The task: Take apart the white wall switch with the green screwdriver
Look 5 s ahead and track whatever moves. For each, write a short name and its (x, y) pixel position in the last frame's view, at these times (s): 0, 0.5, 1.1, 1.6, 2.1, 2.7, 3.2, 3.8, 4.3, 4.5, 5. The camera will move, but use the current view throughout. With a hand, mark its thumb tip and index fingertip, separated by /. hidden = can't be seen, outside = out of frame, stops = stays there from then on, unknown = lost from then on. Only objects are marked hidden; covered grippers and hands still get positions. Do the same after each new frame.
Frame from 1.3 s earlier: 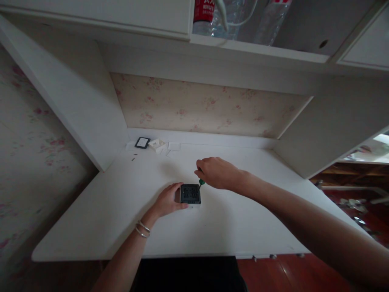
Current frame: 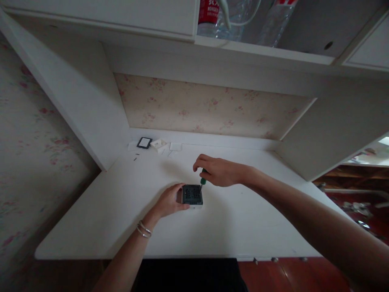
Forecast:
right hand: (203, 174)/(194, 173) (208, 177)/(194, 173) (199, 176)/(196, 167) (200, 171)/(197, 168) (203, 174)/(193, 171) (201, 180)/(194, 174) (195, 174)/(200, 175) (205, 181)/(192, 176) (198, 178)/(196, 174) (203, 178)/(191, 174) (203, 182)/(194, 175)

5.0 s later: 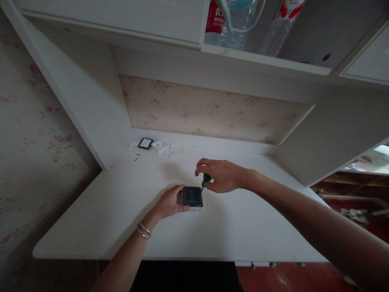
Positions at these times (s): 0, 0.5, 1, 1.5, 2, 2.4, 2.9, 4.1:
green screwdriver: (205, 181) (204, 180) (204, 182) (220, 179) (209, 199) (208, 198) hidden (211, 199)
dark square switch module: (193, 196) (192, 196) (193, 197) (192, 198) (191, 196) (190, 196) (187, 189) (187, 186)
left hand: (188, 210)/(187, 187) (189, 210)/(187, 187) (188, 210)/(187, 187) (188, 212)/(186, 189) (188, 208)/(185, 188) (189, 208)/(184, 187) (185, 200)/(179, 180) (179, 189)/(179, 179)
right hand: (205, 184)/(196, 177) (201, 181)/(199, 177) (207, 180)/(198, 179) (224, 180)/(223, 178) (216, 210)/(210, 200) (211, 204)/(207, 197) (199, 190)/(197, 185) (195, 190)/(193, 186)

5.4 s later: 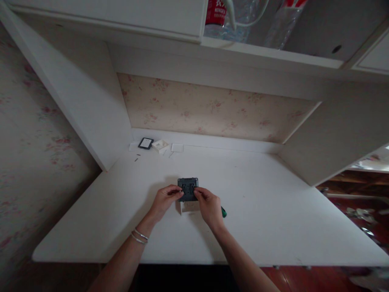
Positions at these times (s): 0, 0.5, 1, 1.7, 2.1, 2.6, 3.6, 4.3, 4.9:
dark square switch module: (188, 189) (187, 189) (185, 186) (179, 173) (168, 165) (163, 157) stops
white switch back box: (190, 206) (190, 206) (190, 206) (190, 206) (190, 206) (190, 206) (189, 197) (188, 163) (188, 148)
left hand: (183, 193)/(182, 191) (182, 192)/(181, 190) (179, 188)/(178, 186) (168, 178)/(168, 177) (157, 172)/(158, 171) (166, 171)/(169, 170) (164, 173)/(166, 167) (166, 169)/(163, 161) (166, 170)/(162, 162)
right hand: (196, 191)/(192, 190) (195, 192)/(191, 190) (193, 185)/(191, 186) (184, 169)/(184, 171) (171, 160)/(172, 162) (177, 158)/(178, 160) (195, 206)/(196, 207) unknown

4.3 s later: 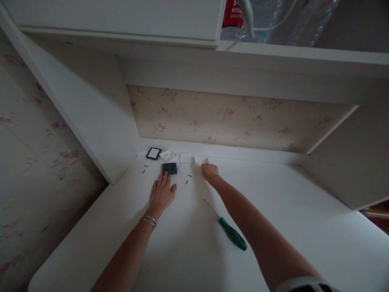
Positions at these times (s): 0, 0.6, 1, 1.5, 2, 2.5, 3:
green screwdriver: (226, 226) (226, 226) (226, 226) (226, 226) (225, 229) (189, 233) (127, 216)
white switch back box: (198, 178) (198, 159) stops
left hand: (174, 185)/(171, 175) (174, 186)/(170, 176) (181, 206)/(180, 207) (199, 254)/(186, 271) (203, 255)/(196, 269) (193, 253)/(188, 241) (125, 234)/(119, 229)

